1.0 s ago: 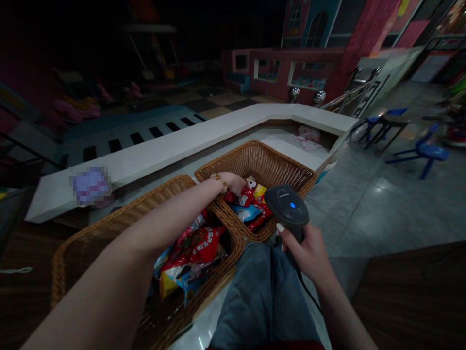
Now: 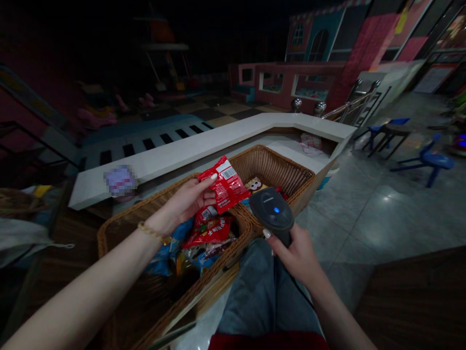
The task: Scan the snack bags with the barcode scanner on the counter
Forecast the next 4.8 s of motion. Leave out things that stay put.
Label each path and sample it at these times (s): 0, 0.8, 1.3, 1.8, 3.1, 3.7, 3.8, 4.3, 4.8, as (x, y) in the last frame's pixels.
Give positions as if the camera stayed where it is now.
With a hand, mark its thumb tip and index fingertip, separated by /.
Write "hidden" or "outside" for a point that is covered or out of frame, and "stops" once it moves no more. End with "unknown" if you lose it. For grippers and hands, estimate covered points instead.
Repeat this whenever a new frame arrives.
black handheld barcode scanner: (273, 214) (257, 218) (258, 219) (270, 214) (297, 201) (295, 205) (293, 206) (267, 218) (265, 219)
red snack bag: (224, 186) (219, 185) (219, 185) (211, 207) stops
light blue snack bag: hidden hidden hidden hidden (252, 206) (246, 172) (238, 173) (228, 185) (223, 183)
left hand: (220, 177)/(219, 183) (220, 187)/(213, 181) (220, 188)/(213, 180) (194, 173)/(190, 170) (245, 203)/(257, 203) (247, 171)/(243, 169) (240, 171)/(235, 169) (230, 185)/(228, 178) (224, 184)/(221, 178)
right hand: (268, 232)/(272, 238) (253, 238)/(256, 242) (254, 238)/(259, 247) (263, 231)/(267, 240) (287, 214)/(289, 222) (285, 220)/(287, 229) (283, 223)/(285, 231) (264, 238)/(268, 244) (260, 240)/(264, 248)

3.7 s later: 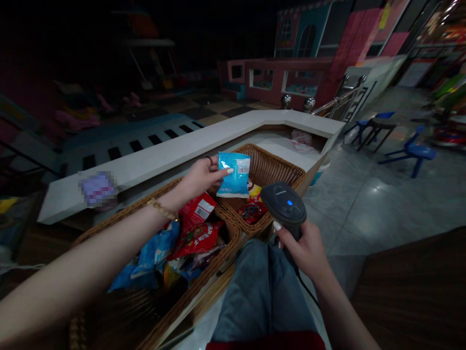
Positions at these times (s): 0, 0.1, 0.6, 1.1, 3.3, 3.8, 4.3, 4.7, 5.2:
black handheld barcode scanner: (285, 208) (283, 209) (256, 224) (253, 226) (294, 204) (295, 205) (275, 219) (256, 227) (245, 231)
light blue snack bag: (234, 175) (225, 177) (216, 190) (210, 187) hidden hidden hidden (176, 202) (176, 202)
red snack bag: (251, 212) (251, 212) hidden hidden (260, 203) (249, 181) (221, 185) (225, 190) (224, 188)
left hand: (235, 173)/(231, 171) (226, 175)/(222, 172) (215, 191)/(215, 182) (209, 190)/(207, 183) (274, 195)/(270, 193) (249, 188)/(250, 179) (216, 188)/(218, 190) (220, 191)/(223, 193) (213, 185)/(227, 192)
right hand: (275, 225)/(278, 234) (273, 228)/(275, 236) (253, 246)/(258, 252) (249, 248)/(253, 257) (283, 216)/(285, 226) (283, 219)/(286, 231) (266, 239)/(270, 248) (252, 251)/(256, 254) (242, 253)/(240, 250)

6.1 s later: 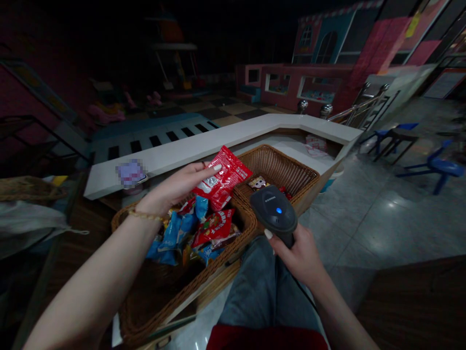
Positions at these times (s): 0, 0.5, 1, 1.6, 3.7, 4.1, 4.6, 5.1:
black handheld barcode scanner: (275, 214) (299, 206) (304, 199) (305, 199) (279, 211) (317, 205) stops
red snack bag: (223, 178) (205, 216) stops
yellow monkey snack bag: (259, 183) (259, 183) (264, 189) (264, 174) (186, 181) (189, 184) (193, 189) (193, 189)
red snack bag: hidden (274, 197) (274, 197) (274, 197) (274, 197) (274, 197) (273, 187) (273, 176)
left hand: (223, 170)/(224, 174) (234, 172)/(236, 168) (254, 191)/(266, 185) (256, 183)/(260, 176) (187, 173)/(177, 160) (202, 167)/(196, 141) unknown
right hand: (271, 233)/(272, 236) (288, 219)/(290, 229) (293, 208)/(296, 222) (293, 209)/(296, 220) (270, 230)/(274, 240) (299, 215)/(301, 226) (304, 210)/(305, 222) (302, 213)/(303, 227)

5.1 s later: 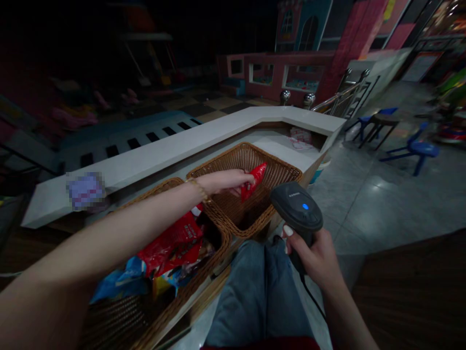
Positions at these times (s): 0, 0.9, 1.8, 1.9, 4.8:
black handheld barcode scanner: (299, 212) (241, 240) (269, 238) (269, 240) (266, 244)
red snack bag: (253, 181) (193, 197) hidden hidden (120, 285)
left hand: (256, 186)/(256, 187) (181, 204)/(185, 196) unknown
right hand: (282, 227)/(286, 241) (234, 268)/(239, 276) (254, 264)/(260, 277) (254, 265)/(261, 278) (253, 269)/(262, 275)

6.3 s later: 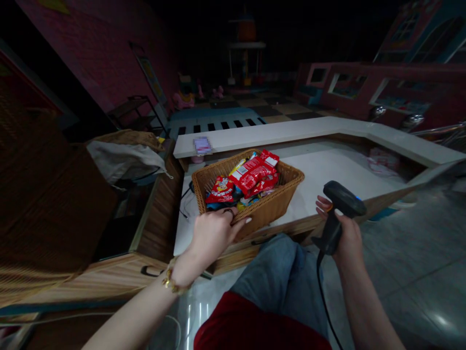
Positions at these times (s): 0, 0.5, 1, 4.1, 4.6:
black handheld barcode scanner: (340, 209) (324, 215) (308, 206) (330, 227) (323, 226)
brown wicker basket: (248, 193) (277, 179) (242, 169) hidden hidden
yellow monkey snack bag: hidden hidden hidden (276, 193) (261, 191)
light blue monkey snack bag: hidden hidden hidden (284, 199) (267, 205)
left hand: (243, 219)/(230, 223) (253, 191)/(252, 193) (217, 189)/(222, 190) unknown
right hand: (333, 210)/(325, 203) (317, 214)/(308, 212) (301, 211)/(296, 206) (324, 233)/(314, 229) unknown

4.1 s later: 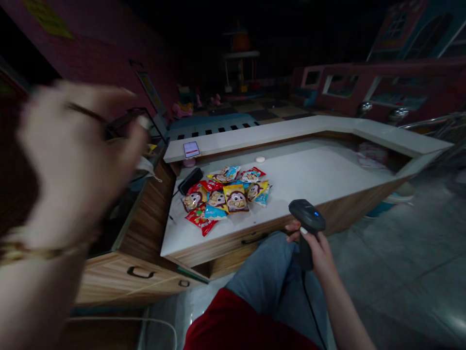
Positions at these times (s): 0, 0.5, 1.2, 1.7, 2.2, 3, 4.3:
black handheld barcode scanner: (307, 222) (301, 221) (293, 221) (291, 206) (284, 195) (273, 218) (271, 222)
yellow monkey snack bag: (235, 198) (235, 198) (203, 207) (198, 199) (198, 199) (218, 201) (202, 216)
light blue monkey snack bag: (216, 203) (216, 203) (185, 216) (180, 223) stops
red snack bag: (202, 220) (202, 220) (170, 230) (165, 239) stops
red snack bag: (256, 173) (256, 173) (256, 173) (256, 173) (236, 175) (228, 179) (228, 179)
yellow monkey snack bag: (256, 191) (249, 191) hidden hidden (225, 215) hidden (254, 205)
light blue monkey snack bag: (249, 177) (249, 177) (219, 188) (213, 187) stops
red snack bag: (209, 187) (209, 187) (192, 188) (189, 190) stops
light blue monkey snack bag: (229, 174) (229, 174) (229, 174) (229, 174) (217, 175) (209, 175) (209, 175)
yellow monkey snack bag: (193, 199) (193, 199) (172, 200) stops
light blue monkey snack bag: (264, 196) (249, 203) (230, 211) (227, 201) stops

